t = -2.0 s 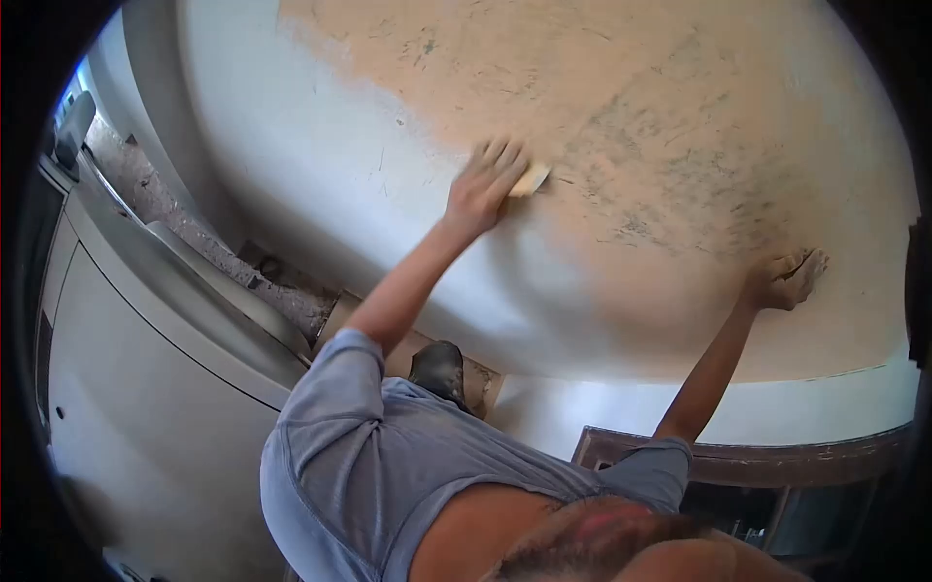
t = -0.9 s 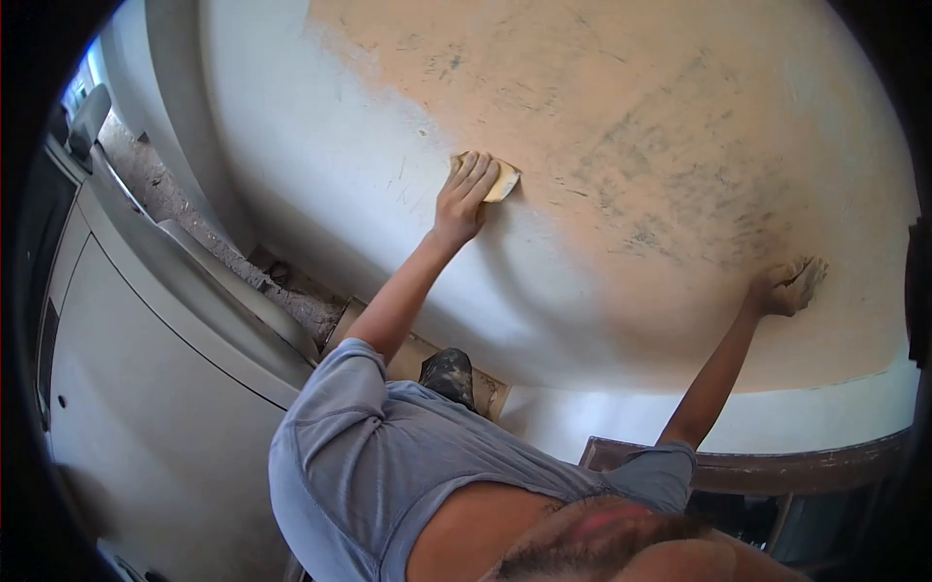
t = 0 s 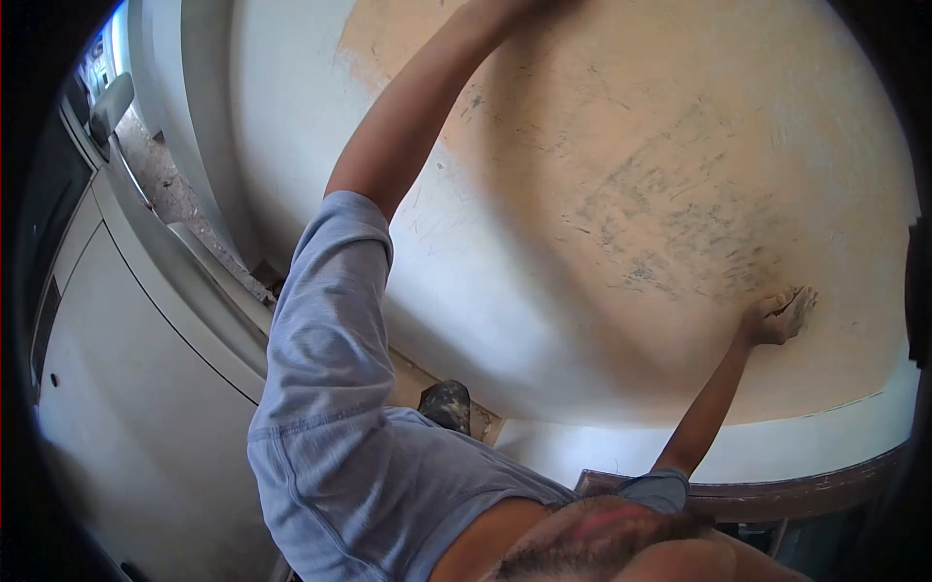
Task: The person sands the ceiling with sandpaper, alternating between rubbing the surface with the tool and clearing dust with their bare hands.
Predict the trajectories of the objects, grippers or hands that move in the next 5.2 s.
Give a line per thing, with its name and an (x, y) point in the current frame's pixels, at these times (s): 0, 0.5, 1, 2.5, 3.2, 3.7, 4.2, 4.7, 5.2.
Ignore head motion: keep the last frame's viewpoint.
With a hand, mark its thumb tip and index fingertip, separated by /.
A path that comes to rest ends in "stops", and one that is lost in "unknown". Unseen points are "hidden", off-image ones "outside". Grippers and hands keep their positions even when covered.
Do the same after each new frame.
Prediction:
folded yellow-backed sandpaper: (521, 18) outside (394, 54) (604, 37) (540, 292) (556, 348) (511, 379) (463, 377) (475, 393)
left hand: outside (461, 18)/outside (382, 61)/(393, 40) (592, 58)/(595, 27) (539, 269)/(555, 268) (420, 6)/outside (561, 258)/(580, 242) (619, 248)/(630, 236) (542, 125)/(499, 82)
right hand: (791, 294)/(809, 285) (790, 297)/(809, 285) (792, 295)/(810, 285) (789, 294)/(804, 284) (570, 297)/(564, 271) (574, 347)/(561, 355) (525, 375)/(518, 376) (472, 376)/(477, 369) (483, 392)/(482, 388)

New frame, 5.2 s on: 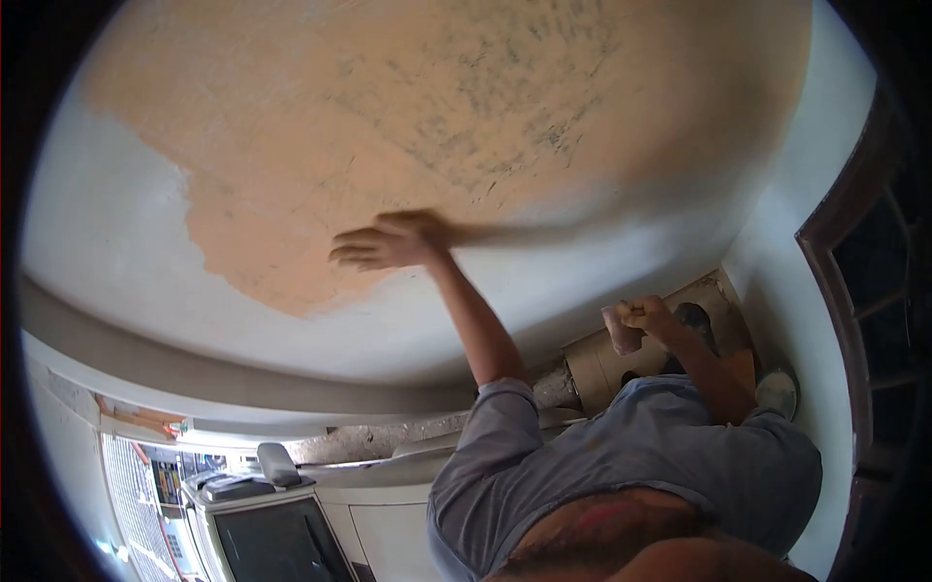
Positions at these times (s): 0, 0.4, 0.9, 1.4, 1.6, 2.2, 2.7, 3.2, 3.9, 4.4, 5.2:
folded yellow-backed sandpaper: (622, 329) (633, 327) (588, 323) (639, 97) (631, 65) (653, 33) (684, 67) (672, 101) (617, 96) (559, 175) (495, 186)
left hand: (374, 218)/(338, 240) (596, 203)/(595, 190) (498, 128)/(472, 90) (357, 222)/(313, 211) (356, 220)/(311, 211) (357, 226)/(314, 216) (355, 228)/(312, 217) (356, 226)/(315, 216) (352, 228)/(315, 215) stops
right hand: (625, 321)/(623, 319) (633, 313)/(634, 314) (590, 311)/(592, 311) (639, 131)/(622, 110) (613, 92)/(596, 71) (636, 49)/(620, 24) (671, 76)/(664, 53) (662, 111)/(654, 86) (597, 116)/(589, 94) (533, 185)/(524, 167) (324, 116)/(298, 97)

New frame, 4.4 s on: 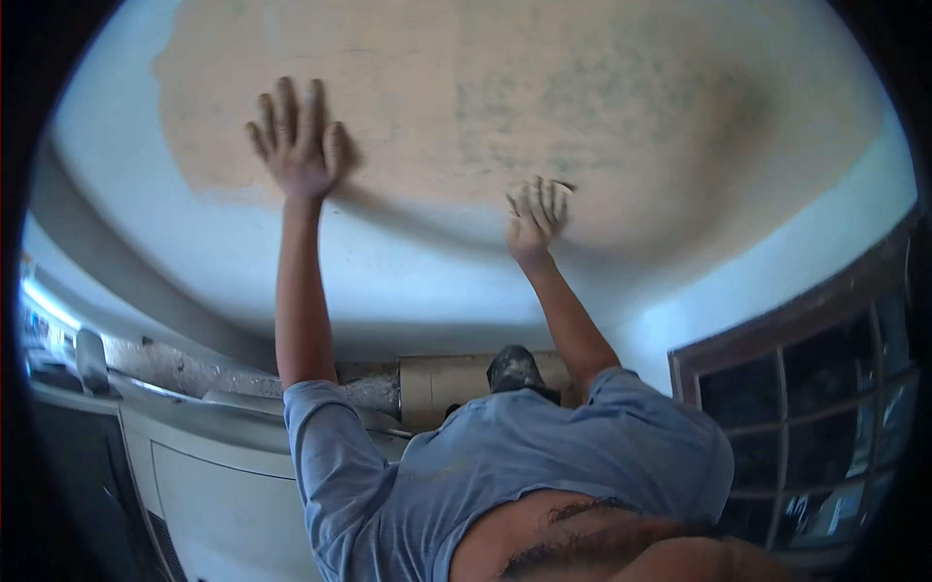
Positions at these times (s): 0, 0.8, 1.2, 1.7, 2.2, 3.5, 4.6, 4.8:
folded yellow-backed sandpaper: (540, 199) (483, 173) (451, 160) (526, 183) (593, 185) (742, 91) (701, 155) (697, 160)
right hand: (512, 193)/(515, 174) (421, 1)/outside (430, 172)/(433, 145) (509, 180)/(511, 151) (570, 178)/(585, 155) (728, 97)/(732, 82) (687, 154)/(704, 133) (753, 83)/(758, 72)

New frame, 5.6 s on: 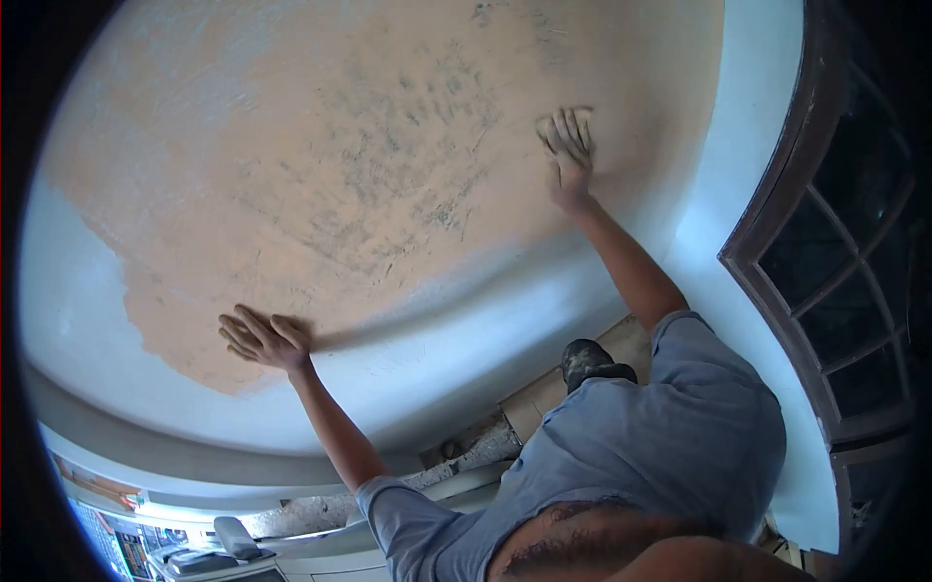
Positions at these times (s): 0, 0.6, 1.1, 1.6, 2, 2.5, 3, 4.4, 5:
folded yellow-backed sandpaper: (565, 127) (533, 135) (477, 70) (421, 103) (368, 142) (345, 247) (350, 289) hidden (593, 4)
right hand: (553, 127)/(546, 98) (508, 139)/(498, 113) (463, 97)/(451, 75) unknown

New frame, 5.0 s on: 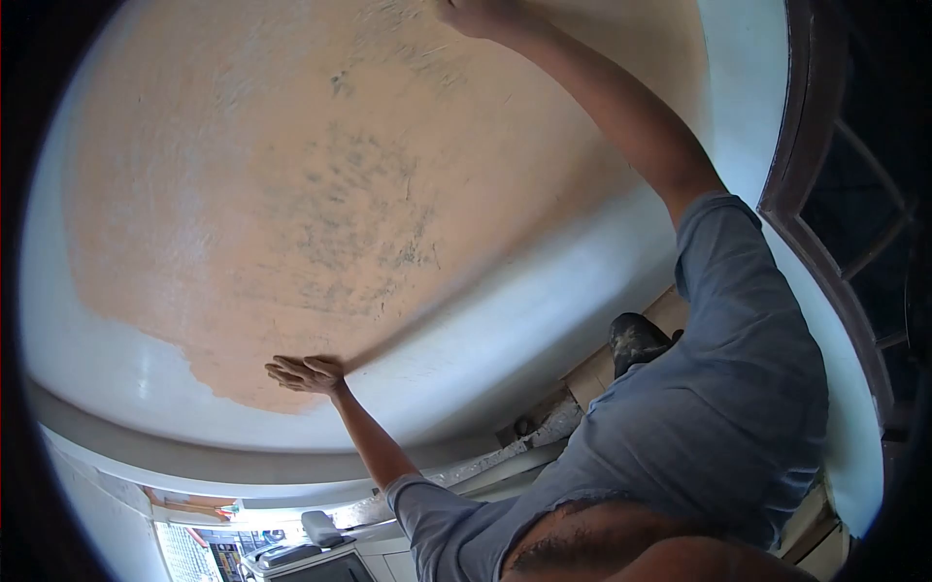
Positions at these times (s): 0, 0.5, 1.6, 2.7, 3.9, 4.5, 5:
folded yellow-backed sandpaper: (444, 7) (493, 28) (703, 308) (528, 295) (288, 312) (244, 347) (267, 369)
left hand: (306, 357)/(274, 356) (306, 357)/(274, 357) (359, 172)/(307, 174) (540, 314)/(540, 313) (300, 318)/(280, 313) (265, 354)/(244, 353) (280, 375)/(265, 372)
right hand: outside (503, 44)/(478, 26) (697, 306)/(705, 314) (544, 286)/(530, 283) (416, 127)/(396, 82) stops

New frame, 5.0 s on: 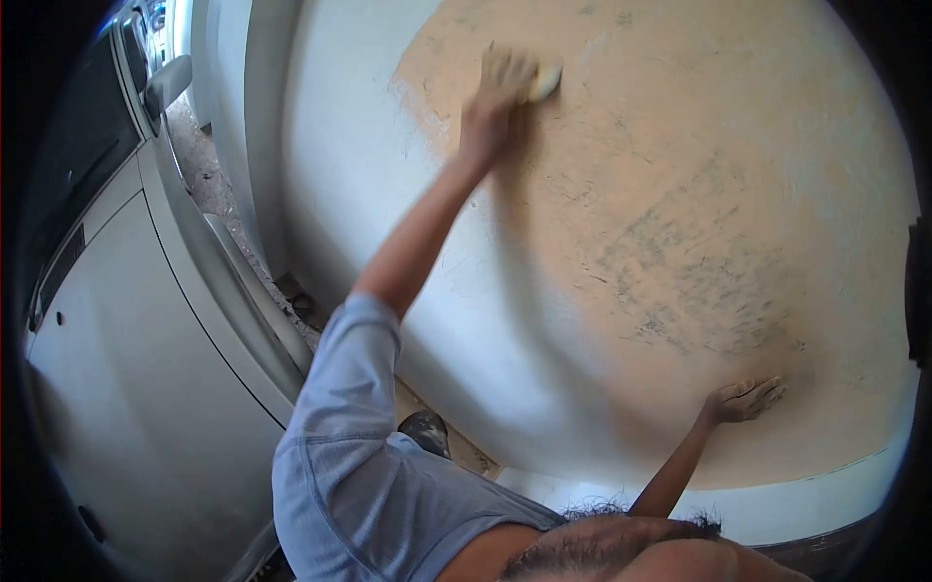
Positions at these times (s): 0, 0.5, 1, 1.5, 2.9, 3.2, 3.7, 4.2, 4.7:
folded yellow-backed sandpaper: (536, 80) (444, 92) (449, 117) (526, 204) (701, 173) (596, 284) (657, 189) (621, 172) (587, 158)
left hand: (518, 97)/(531, 73) (438, 94)/(449, 76) (444, 116)/(457, 97) (520, 190)/(533, 171) (674, 187)/(697, 168) (591, 269)/(606, 255) (635, 193)/(656, 175) (638, 101)/(657, 75) (561, 164)/(583, 147)

